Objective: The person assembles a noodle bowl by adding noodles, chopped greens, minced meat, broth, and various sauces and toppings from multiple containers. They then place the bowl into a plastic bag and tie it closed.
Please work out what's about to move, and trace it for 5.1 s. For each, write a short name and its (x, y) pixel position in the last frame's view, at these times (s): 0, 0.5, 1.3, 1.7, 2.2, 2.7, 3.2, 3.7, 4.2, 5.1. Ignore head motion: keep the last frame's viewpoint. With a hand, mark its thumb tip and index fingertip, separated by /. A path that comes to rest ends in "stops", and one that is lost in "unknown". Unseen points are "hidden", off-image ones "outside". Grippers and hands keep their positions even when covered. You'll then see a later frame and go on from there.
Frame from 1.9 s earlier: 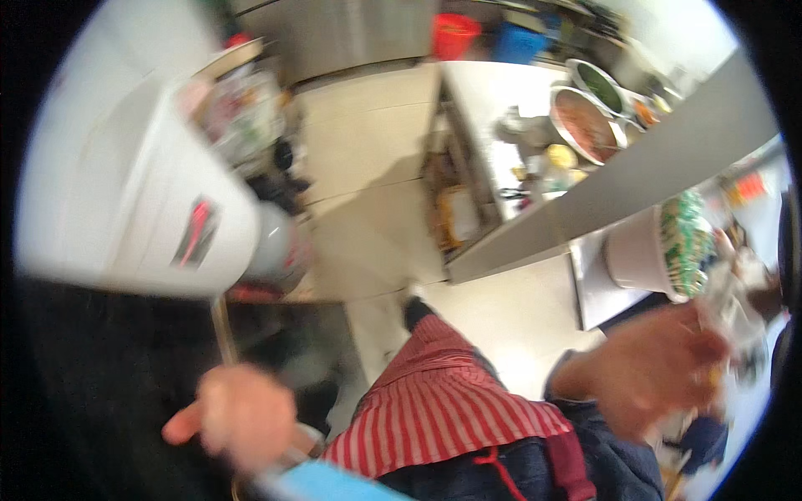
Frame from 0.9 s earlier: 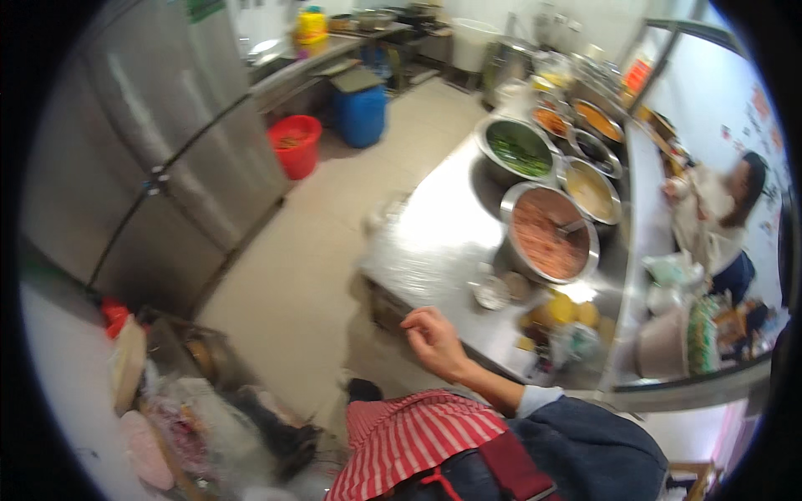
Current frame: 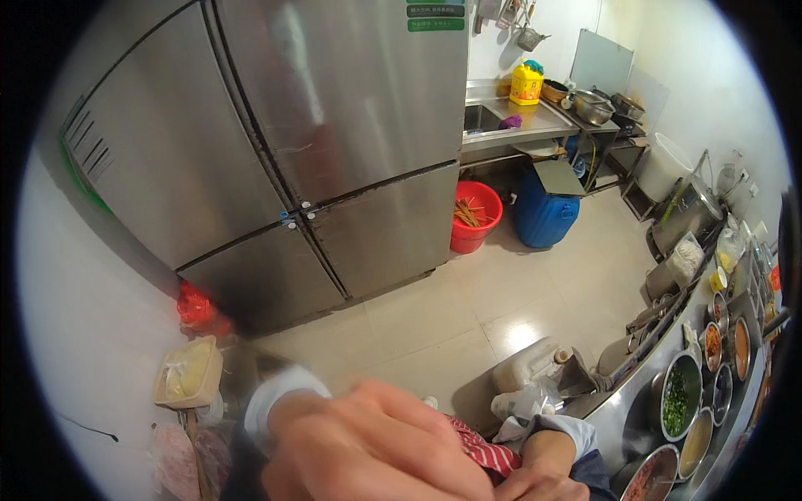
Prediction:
yellow paper noodle bowl: (718, 281) (718, 281) (718, 281) (718, 281) (718, 281) (712, 284) (706, 272) (700, 280) (704, 300) (704, 310)
small metal seasoning spoon: hidden hidden hidden hidden (674, 375) (665, 376) (677, 362) (687, 358) (682, 359) (683, 366)
left hand: outside (617, 170)/(636, 157) (701, 168)/(708, 187) (651, 221)/(649, 229) (706, 263)/(701, 270) (710, 273)/(705, 280) (701, 263)/(697, 272) (699, 267)/(694, 278) (706, 288)/(695, 301) (706, 299)/(695, 310)
right hand: outside (633, 301)/(615, 312) (669, 228)/(672, 225) (668, 313)/(669, 319) (674, 367)/(670, 377) (665, 374)/(661, 377) (674, 361)/(674, 363) (681, 351)/(684, 350) (680, 357)/(680, 360) (680, 360)/(682, 361)

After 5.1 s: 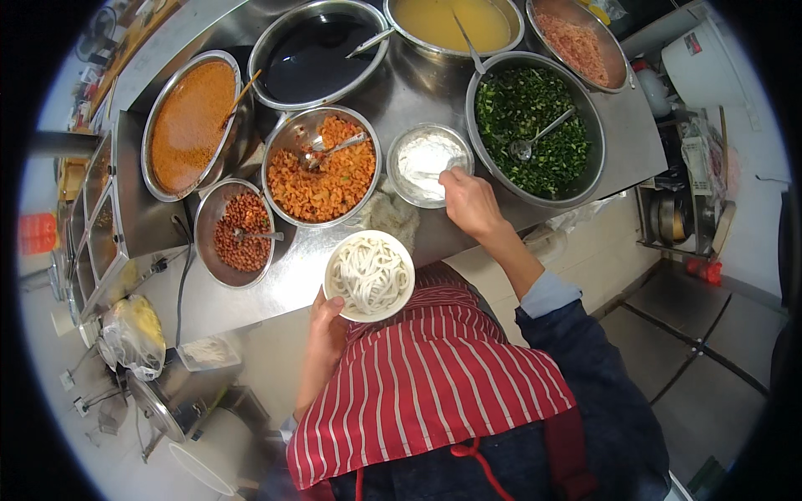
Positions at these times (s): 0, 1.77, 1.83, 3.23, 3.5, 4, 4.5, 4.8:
yellow paper noodle bowl: (370, 276) (379, 246) (376, 249) (461, 211) (499, 173) (510, 150) (499, 144) (513, 128)
small metal seasoning spoon: (441, 173) (434, 192) (434, 192) hidden hidden hidden hidden hidden
steel scallion serving spoon: (541, 134) (541, 134) (541, 134) (521, 175) (545, 137) (534, 157) stops
steel minced-meat spoon: hidden (533, 7) (533, 7) (533, 7) (533, 7) (533, 7) (530, 16) (590, 58)
left hand: (340, 299)/(339, 275) (350, 259)/(365, 240) (345, 263)/(365, 241) (425, 243)/(412, 213) (463, 197)/(446, 176) (466, 177)/(460, 159) (463, 178)/(441, 165) (472, 153)/(457, 142)
right hand: (451, 188)/(449, 185) (476, 184)/(479, 169) (506, 156)/(506, 145) (542, 172)/(537, 169) (583, 144)/(579, 139) (566, 142)/(559, 121) (518, 7)/(521, 7) (597, 52)/(595, 55)

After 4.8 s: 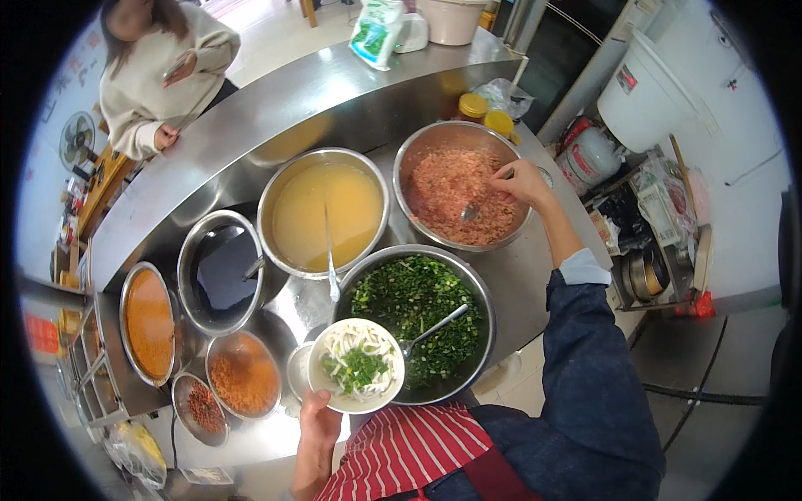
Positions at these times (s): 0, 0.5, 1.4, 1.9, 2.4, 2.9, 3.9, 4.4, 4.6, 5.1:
yellow paper noodle bowl: (356, 366) (381, 335) (425, 264) (315, 356) (296, 338) (302, 303) (308, 292) (285, 382) (267, 401) (226, 390)
steel minced-meat spoon: (484, 197) (507, 228) (487, 193) hidden hidden hidden hidden hidden hidden hidden
long steel broth ladle: (330, 253) (330, 253) (330, 253) (330, 253) (341, 251) (362, 187) (331, 257) (331, 275) (322, 277) (298, 282)
steel soy sauce ladle: (254, 268) (254, 268) (254, 268) (254, 268) (254, 268) (254, 268) (254, 268) (254, 268) (255, 268) (217, 284)
left hand: (321, 394)/(330, 363) (346, 360)/(354, 335) (393, 279)/(402, 274) (290, 387)/(303, 368) (276, 366)/(287, 351) (282, 325)/(294, 316) (290, 311)/(304, 303) (269, 409)/(282, 391) (257, 430)/(264, 408) (214, 414)/(227, 397)
right hand: (494, 182)/(494, 185) (520, 225)/(514, 221) (535, 232)/(528, 221) (357, 246)/(332, 241) (346, 249)/(339, 249) (380, 162)/(376, 165) (389, 212)/(375, 215) (350, 245)/(330, 242) (289, 238)/(279, 228) (226, 264)/(230, 263)

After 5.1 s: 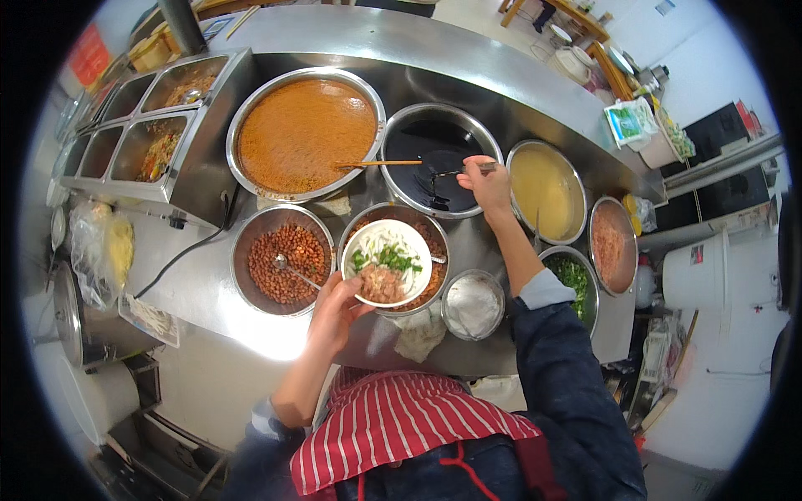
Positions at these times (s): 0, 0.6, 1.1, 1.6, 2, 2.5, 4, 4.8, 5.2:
yellow paper noodle bowl: (386, 263) (408, 237) (408, 246) (398, 255) (364, 300) (337, 372) (360, 340) (227, 323) (247, 290)
steel soy sauce ladle: (464, 170) (520, 189) (505, 246) (498, 237) (487, 188) (477, 143) stops
steel pickled-radish spoon: (437, 259) (437, 259) (437, 259) (437, 259) (437, 259) (414, 253) (385, 252) (409, 250) (409, 250)
steel peanut spoon: (301, 274) (301, 274) (301, 274) (301, 274) (301, 274) (301, 274) (301, 274) (302, 266) (273, 263)
left hand: (354, 279)/(359, 269) (381, 244)/(385, 244) (380, 256)/(383, 255) (370, 273)/(377, 266) (339, 326)/(345, 310) (322, 402)/(326, 381) (339, 366)/(343, 346) (201, 340)/(216, 327) (223, 302)/(237, 299)
right hand: (468, 161)/(466, 163) (559, 189)/(553, 186) (558, 258)/(547, 254) (568, 237)/(556, 232) (524, 204)/(515, 194) (446, 252)/(444, 244) (394, 270)/(387, 260) (320, 271)/(312, 265) (309, 289)/(298, 277)

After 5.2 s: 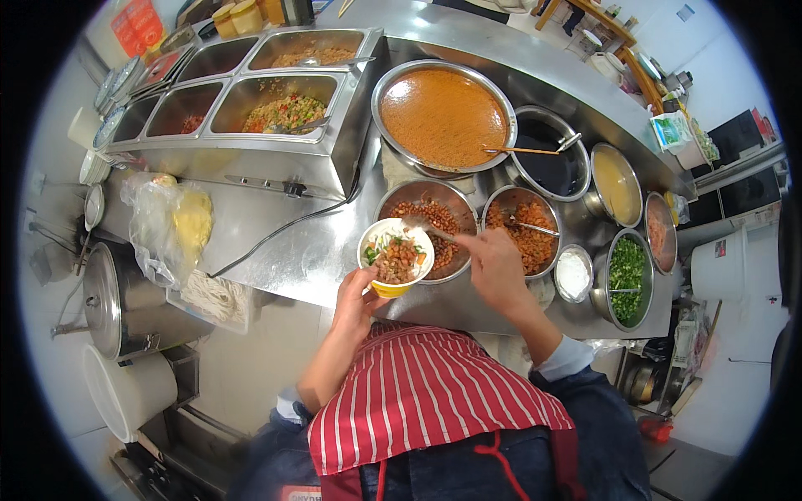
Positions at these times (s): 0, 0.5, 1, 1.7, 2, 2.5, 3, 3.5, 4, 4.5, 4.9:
yellow paper noodle bowl: (395, 257) (410, 232) (431, 207) (437, 203) (436, 204) (436, 204) (435, 205) (429, 210) (429, 204) (426, 208) (424, 210)
steel peanut spoon: (432, 229) (449, 260) stops
long wooden-handled chili oil spoon: (520, 150) (521, 150) (511, 131) (535, 149) (556, 167) (538, 154) (527, 137) (550, 131) (566, 140) (562, 181) (559, 182)
left hand: (371, 269)/(374, 268) (385, 249)/(389, 248) (411, 216)/(409, 219) (418, 214)/(417, 213) (418, 213)/(418, 214) (417, 216)/(416, 216) (417, 217)/(415, 216) (410, 223)/(410, 223) (411, 222)/(401, 216) (407, 227)/(402, 222) (407, 227)/(398, 221)
right hand: (474, 251)/(463, 241) (522, 154)/(531, 143) (511, 141)/(506, 136) (578, 142)/(567, 144) (596, 183)/(584, 180) (595, 153)/(583, 152) (580, 141)/(569, 142) (573, 164)/(569, 159) (620, 159)/(605, 154) (614, 181)/(597, 179) (605, 185)/(589, 182)

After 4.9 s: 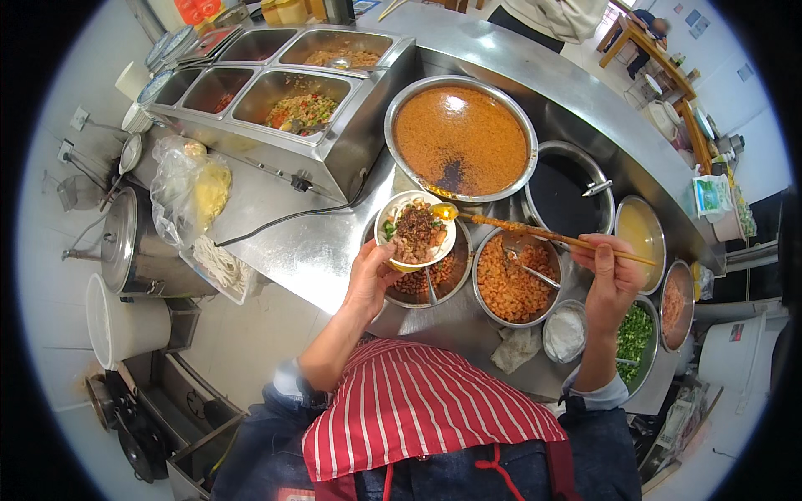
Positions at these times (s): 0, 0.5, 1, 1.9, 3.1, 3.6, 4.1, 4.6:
long wooden-handled chili oil spoon: (541, 233) (535, 240) (531, 246) (528, 249) (559, 211) (542, 242) (535, 250) (528, 246)
right hand: (606, 246)/(590, 239) (598, 253)/(585, 247) (589, 260)/(577, 252) (591, 239)/(576, 240) (634, 243)/(620, 231) (631, 256)/(616, 246) (614, 256)/(599, 249) (606, 243)/(589, 238)

